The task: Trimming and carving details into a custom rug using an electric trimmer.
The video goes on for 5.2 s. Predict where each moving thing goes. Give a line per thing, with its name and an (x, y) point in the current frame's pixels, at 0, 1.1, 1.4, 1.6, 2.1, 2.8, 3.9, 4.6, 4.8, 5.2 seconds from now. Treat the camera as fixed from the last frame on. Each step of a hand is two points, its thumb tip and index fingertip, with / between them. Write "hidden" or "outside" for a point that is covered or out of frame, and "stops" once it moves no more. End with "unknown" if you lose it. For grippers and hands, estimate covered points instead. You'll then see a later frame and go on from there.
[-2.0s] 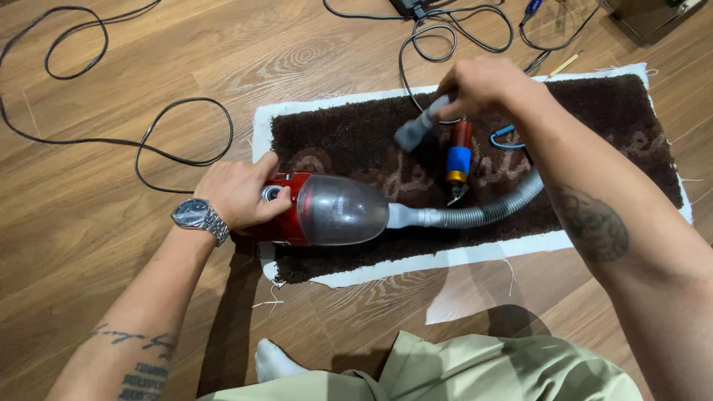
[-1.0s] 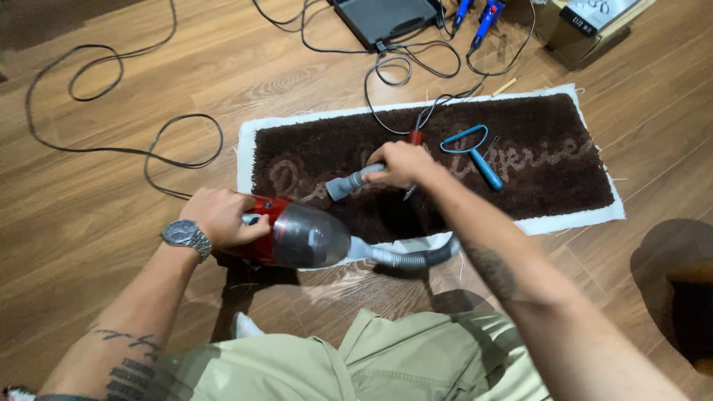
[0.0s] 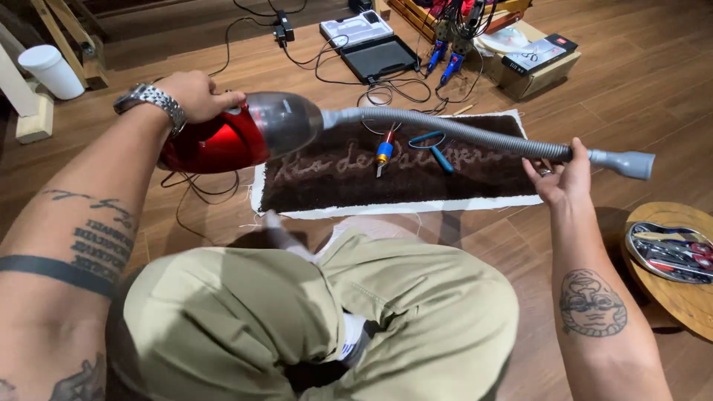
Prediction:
red handheld vacuum with grey hose: (247, 131) (231, 155) (223, 159) (241, 162) (245, 143) (239, 121) stops
red electric trimmer with blue tape: (384, 150) (384, 150) (384, 150) (384, 150) (421, 174) (436, 147) (414, 155) (409, 160) (407, 156) (404, 157)
left hand: (243, 98)/(213, 111) (206, 126)/(190, 164) (197, 144)/(188, 173) (225, 153)/(216, 173) (246, 139)/(210, 144) (366, 147)/(359, 128) (370, 157)/(355, 130) (361, 168)/(349, 137) stops
right hand: (578, 141)/(559, 146) (441, 165)/(442, 155) (422, 172)/(429, 167) (416, 147)/(433, 141) (411, 175)/(428, 175) (442, 130)/(433, 143) (426, 139)/(418, 151) (415, 149)/(413, 155) (396, 146)/(408, 148) (393, 148)/(406, 147)

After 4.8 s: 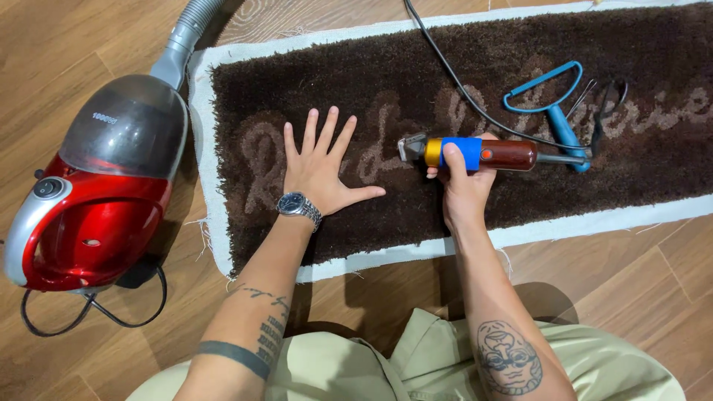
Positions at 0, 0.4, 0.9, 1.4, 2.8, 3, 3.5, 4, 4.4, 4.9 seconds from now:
red electric trimmer with blue tape: (470, 154) (462, 155) (454, 152) (447, 149) (442, 174) (438, 175) (428, 174) (428, 176) (423, 167) (419, 151)
right hand: (451, 143)/(476, 137) (443, 146)/(470, 138) (438, 146)/(464, 136) (433, 144)/(455, 137) (430, 158)/(457, 155) (427, 160)/(455, 157) (417, 158)/(445, 155) (416, 159)/(439, 158) (412, 153)/(439, 146) (408, 145)/(429, 136)

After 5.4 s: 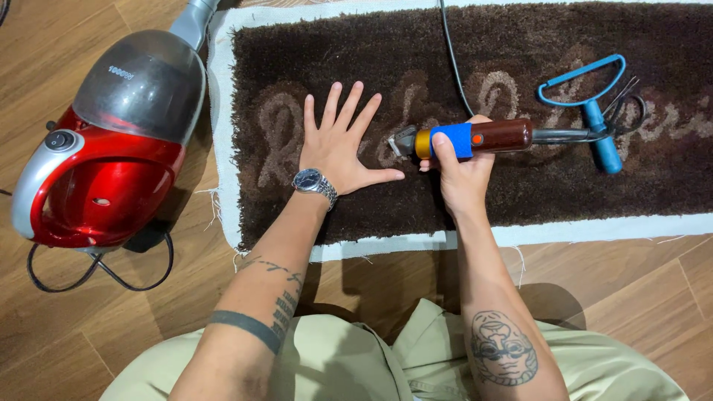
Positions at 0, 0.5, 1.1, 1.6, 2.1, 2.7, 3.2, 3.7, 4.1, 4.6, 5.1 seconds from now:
red electric trimmer with blue tape: (462, 140) (454, 123) (457, 125) (448, 124) (455, 129) (451, 142) (525, 134) (528, 132) (540, 138) (509, 163) (522, 158)
left hand: (400, 178)/(381, 97) (399, 182)/(380, 97) (400, 183)/(380, 97) (401, 185)/(377, 96) (401, 186)/(376, 98) (400, 188)/(375, 98) (405, 187)/(400, 161) (455, 220)/(442, 185) (447, 217)/(434, 193) (406, 194)/(395, 117) (408, 195)/(395, 115)
right hand: (439, 136)/(464, 126) (432, 127)/(449, 109) (434, 129)/(453, 108) (427, 137)/(441, 113) (432, 138)/(450, 122) (434, 146)/(449, 126) (535, 122)/(524, 125) (509, 126)/(518, 130) (523, 125)/(523, 135) (474, 153)/(499, 155) (487, 151)/(513, 151)

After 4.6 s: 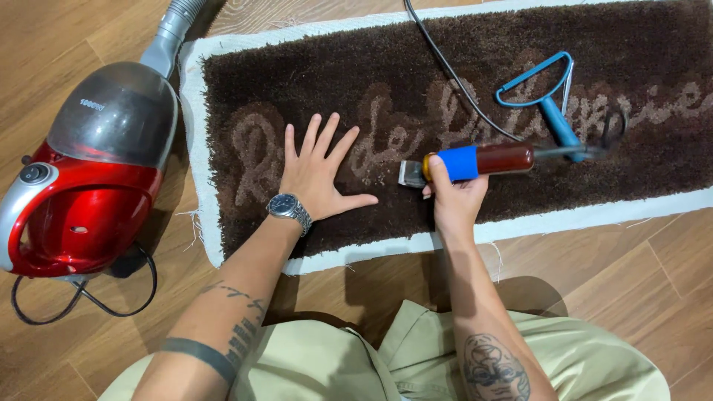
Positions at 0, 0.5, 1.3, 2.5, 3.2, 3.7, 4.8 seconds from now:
red electric trimmer with blue tape: (468, 163) (480, 157) (478, 102) (457, 114) (469, 135) (461, 149) (451, 162)
right hand: (434, 157)/(459, 156) (448, 154)/(472, 151) (446, 129)/(462, 105) (421, 133)/(440, 121) (432, 144)/(458, 133) (423, 149)/(452, 142) (421, 150)/(449, 154)

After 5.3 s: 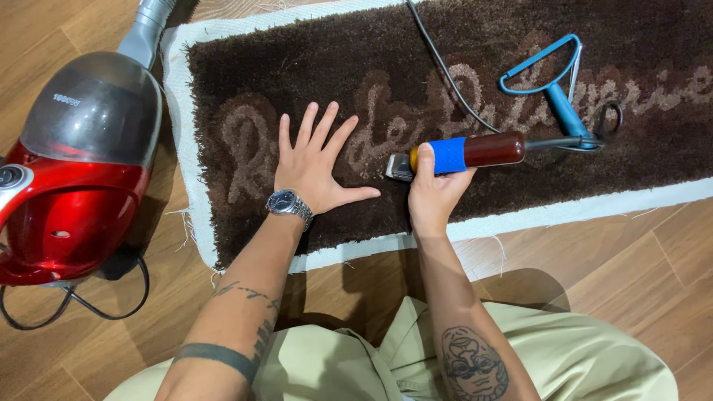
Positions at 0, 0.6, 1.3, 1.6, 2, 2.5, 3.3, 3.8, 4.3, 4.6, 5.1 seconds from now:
red electric trimmer with blue tape: (457, 155) (457, 150) (445, 141) (457, 143) (446, 138) (509, 136) (505, 90) (499, 74) (481, 69) (472, 69) (474, 67)
right hand: (421, 144)/(449, 145) (421, 144)/(450, 141) (411, 145)/(434, 139) (423, 145)/(446, 137) (410, 147)/(430, 137) (477, 130)/(494, 125) (474, 97)/(491, 92) (457, 87)/(469, 89) (440, 84)/(458, 83) stops

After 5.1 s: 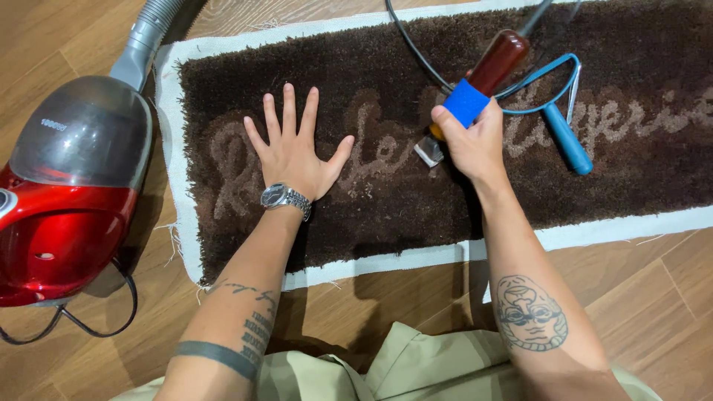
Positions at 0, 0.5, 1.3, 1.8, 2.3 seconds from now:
red electric trimmer with blue tape: (472, 97) (460, 102) (467, 105) (457, 109) (466, 108)
right hand: (432, 111)/(453, 108) (419, 120)/(440, 117) (427, 121)/(446, 117) (424, 130)/(437, 111) (432, 125)/(447, 103)

